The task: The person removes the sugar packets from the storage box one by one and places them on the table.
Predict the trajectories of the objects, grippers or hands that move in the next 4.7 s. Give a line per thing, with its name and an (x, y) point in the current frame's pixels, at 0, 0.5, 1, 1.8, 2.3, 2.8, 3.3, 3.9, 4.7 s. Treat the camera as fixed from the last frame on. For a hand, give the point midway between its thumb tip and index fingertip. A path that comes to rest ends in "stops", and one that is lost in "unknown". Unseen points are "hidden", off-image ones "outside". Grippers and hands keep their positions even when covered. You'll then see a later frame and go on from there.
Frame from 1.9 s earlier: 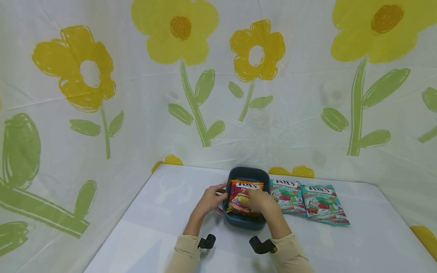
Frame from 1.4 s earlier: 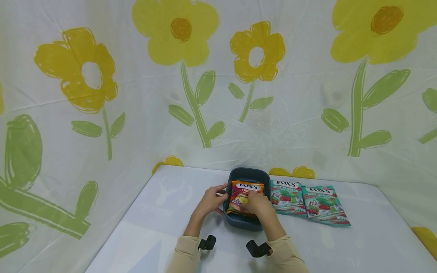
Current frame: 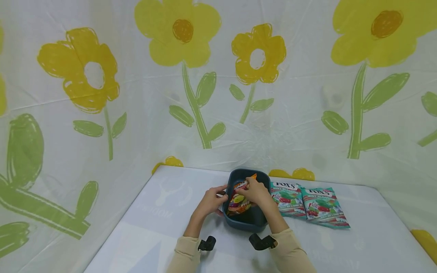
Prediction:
orange Fox's fruit candy packet: (242, 196) (243, 197) (242, 197) (245, 194) (246, 192) (250, 193) (258, 196) (268, 199) (281, 209)
right hand: (240, 185) (241, 187) (243, 187) (249, 186) (251, 184) (258, 185) (267, 187) (279, 189) (293, 198)

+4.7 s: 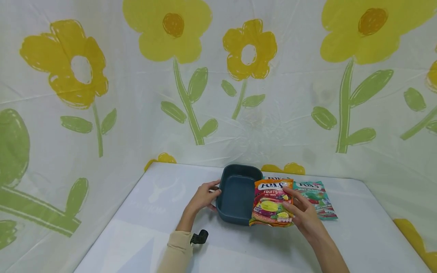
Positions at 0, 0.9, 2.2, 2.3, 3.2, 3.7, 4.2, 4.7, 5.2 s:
orange Fox's fruit candy packet: (272, 202) (285, 217) (277, 228) (277, 228) (282, 231) stops
right hand: (283, 192) (296, 206) (286, 216) (286, 217) (289, 222) stops

